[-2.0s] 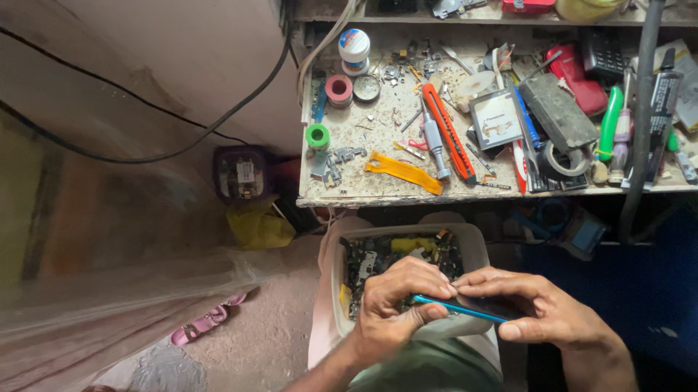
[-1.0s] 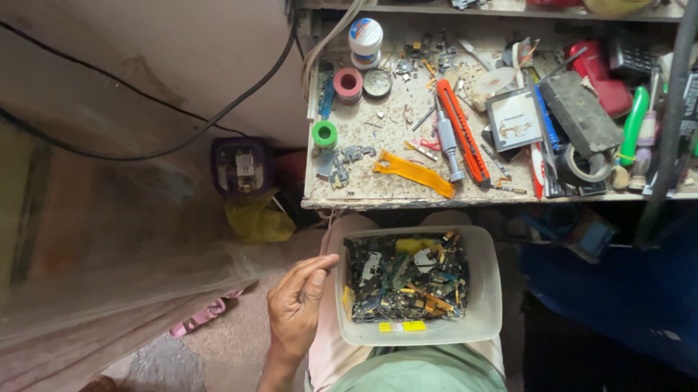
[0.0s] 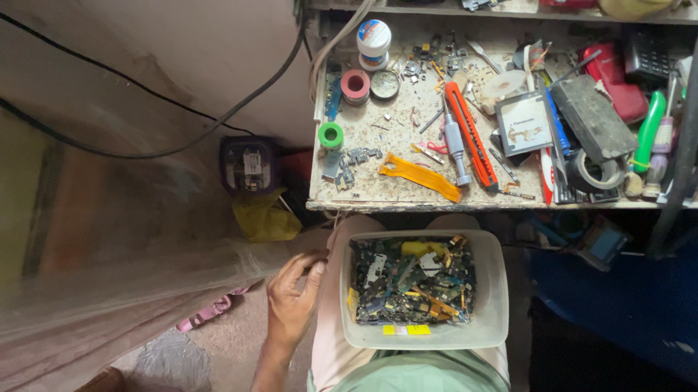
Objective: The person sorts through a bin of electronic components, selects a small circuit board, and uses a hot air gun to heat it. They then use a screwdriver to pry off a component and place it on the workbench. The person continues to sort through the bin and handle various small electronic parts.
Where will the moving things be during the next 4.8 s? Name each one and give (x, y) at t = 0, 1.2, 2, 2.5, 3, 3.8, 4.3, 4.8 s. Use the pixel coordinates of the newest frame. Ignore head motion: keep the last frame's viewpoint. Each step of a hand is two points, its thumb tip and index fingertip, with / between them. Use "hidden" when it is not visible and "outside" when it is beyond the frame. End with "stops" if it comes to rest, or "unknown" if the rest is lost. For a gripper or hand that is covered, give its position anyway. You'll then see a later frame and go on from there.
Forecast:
long grey circuit board: hidden hidden hidden hidden (396, 295) (410, 285) hidden hidden
left hand: (320, 266)/(322, 254) (371, 287)/(374, 272) (385, 304)/(392, 297) (397, 293)/(394, 292) (396, 281)/(385, 282) (399, 289)/(394, 286) (398, 308)/(393, 305) (379, 289)/(376, 283)
right hand: (548, 362)/(549, 372) (406, 304)/(392, 283) (448, 273)/(446, 265) (452, 265)/(448, 253) (439, 282)/(434, 268) (435, 269)/(418, 261) (438, 283)/(432, 273) (425, 286)/(424, 271)

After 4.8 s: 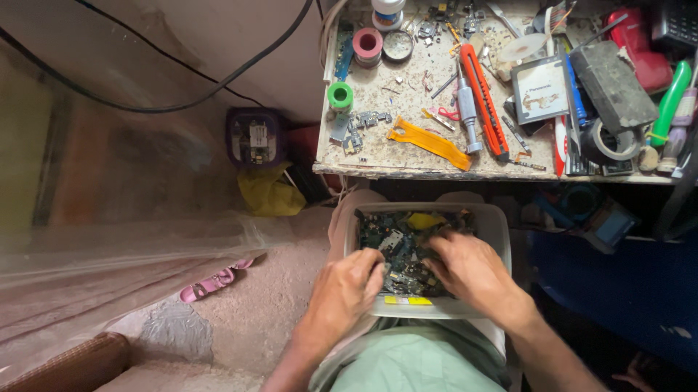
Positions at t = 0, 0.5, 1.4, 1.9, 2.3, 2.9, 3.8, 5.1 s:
flat yellow piece: (425, 221) (425, 221) (425, 221) (425, 221) (425, 221) (437, 218) (456, 246) (462, 257)
left hand: (381, 264)/(379, 259) (386, 269)/(382, 260) (407, 276)/(410, 250) (410, 277)/(410, 264) (398, 275)/(404, 264) (401, 263)/(404, 233) (403, 267)/(407, 244) (314, 227)/(309, 227)
right hand: (427, 265)/(427, 250) (410, 267)/(405, 257) (447, 271)/(448, 253) (438, 271)/(437, 255) (454, 249)/(451, 233) (440, 263)/(447, 216) (445, 256)/(450, 240) (454, 270)/(453, 247)

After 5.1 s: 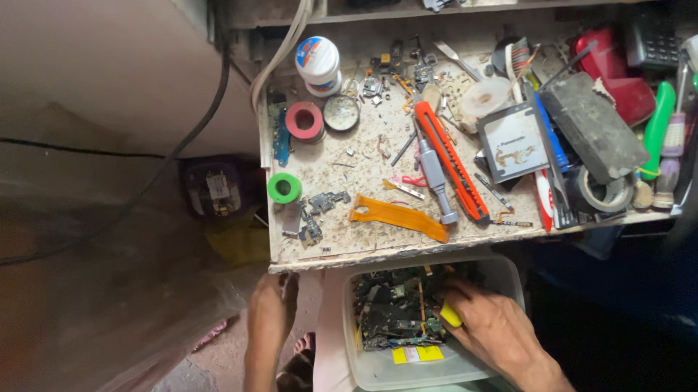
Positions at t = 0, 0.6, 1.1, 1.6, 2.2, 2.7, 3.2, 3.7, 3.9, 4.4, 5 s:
flat yellow piece: (450, 316) (464, 311) (456, 315) (467, 309) (444, 290) (438, 304) (441, 278) (441, 278) (439, 283) (441, 286) (453, 283)
left hand: (292, 281)/(286, 280) (335, 259)/(339, 254) (312, 258)/(308, 251) (413, 352)/(409, 313) (390, 297)/(400, 288) (299, 305)/(286, 295) (307, 288)/(293, 292) (299, 290)/(293, 281) (279, 296)/(271, 284) (408, 339)/(408, 334) (383, 339)/(386, 332)
right hand: (444, 321)/(441, 295) (454, 316)/(456, 292) (456, 323)/(446, 292) (451, 310)/(458, 296) (460, 320)/(456, 282) (449, 326)/(440, 296) (432, 345)/(418, 317) (441, 327)/(441, 311) (451, 321)/(446, 302) (447, 312)/(442, 296) (445, 344)/(443, 327)

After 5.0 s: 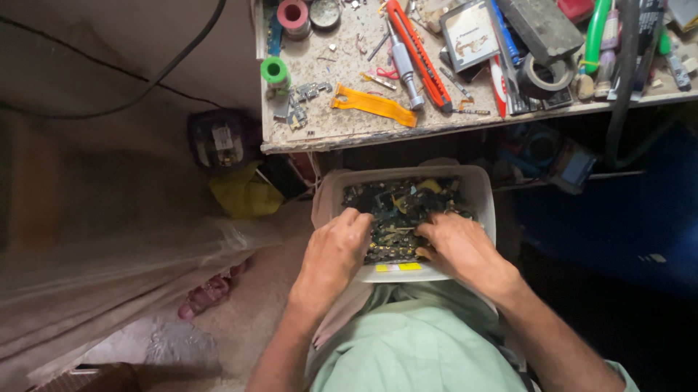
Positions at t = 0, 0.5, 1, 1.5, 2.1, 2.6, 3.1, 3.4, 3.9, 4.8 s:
small blue circuit board: hidden hidden hidden hidden (413, 232) (409, 241) (408, 240) (408, 241) (404, 233) (399, 236)
left hand: (365, 230)/(367, 222) (367, 234)/(366, 226) (370, 243)/(368, 241) (370, 240)/(368, 239) (390, 246)/(386, 227) (402, 256)/(398, 239) (402, 253)/(396, 240) (402, 254)/(398, 238) (389, 250)/(393, 232) (387, 245)/(388, 238)
right hand: (422, 250)/(421, 236) (442, 214)/(444, 198) (443, 222)/(443, 215) (430, 237)/(420, 233) (423, 218)/(421, 229) (418, 223)/(415, 235) (419, 229)/(407, 223) (419, 230)/(409, 224) (419, 233)/(414, 229) (417, 240)/(412, 239)

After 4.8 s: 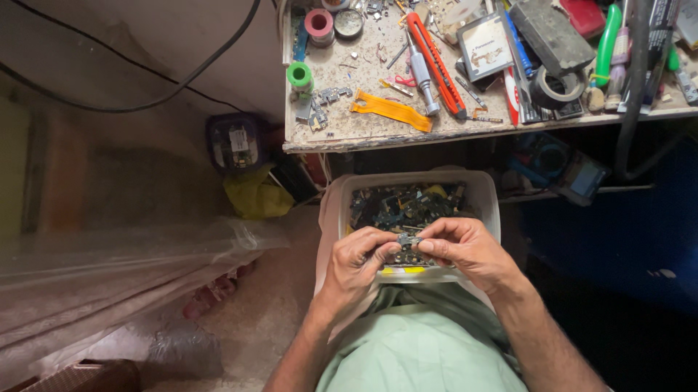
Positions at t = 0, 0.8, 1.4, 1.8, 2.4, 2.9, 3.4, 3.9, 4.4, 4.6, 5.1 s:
left hand: (396, 247)/(397, 241) (394, 245)/(395, 242) (392, 241)/(393, 235) (393, 271)/(408, 251) (390, 273)/(403, 254) (390, 274)/(405, 254) (393, 270)/(406, 254) (405, 257)/(393, 240) (399, 256)/(398, 249) (397, 255)/(399, 252) (390, 250)/(394, 253)
right hand: (424, 244)/(420, 243) (420, 254)/(415, 250) (413, 255)/(408, 248) (423, 243)/(408, 228) (423, 242)/(408, 225) (423, 243)/(408, 227) (422, 245)/(408, 240) (426, 244)/(407, 243) (431, 232)/(414, 243) (431, 233)/(415, 245) (428, 238)/(418, 254)

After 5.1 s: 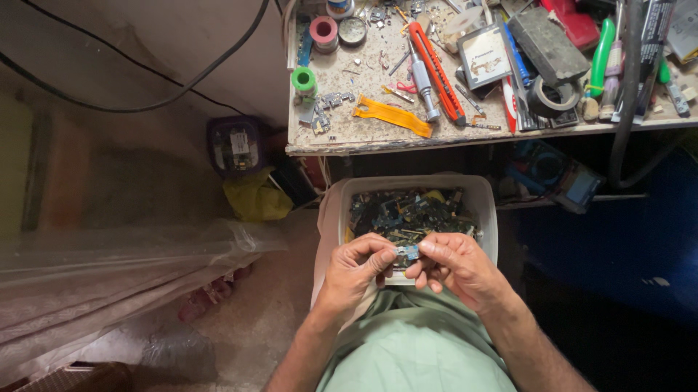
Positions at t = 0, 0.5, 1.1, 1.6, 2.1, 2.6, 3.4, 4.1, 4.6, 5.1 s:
left hand: (391, 254)/(395, 256) (391, 253)/(394, 257) (396, 257)/(396, 247) (396, 260)/(395, 247) (395, 258)/(394, 245) (395, 257)/(392, 248) (391, 255)/(394, 259) (390, 255)/(394, 263) (391, 256)/(395, 259) (406, 269)/(403, 260)
right hand: (429, 243)/(419, 258) (430, 243)/(422, 258) (429, 244)/(414, 249) (428, 249)/(413, 242) (425, 253)/(413, 240) (426, 246)/(413, 243) (425, 245)/(424, 258) (423, 242)/(426, 258) (421, 245)/(424, 260) (422, 245)/(411, 253)

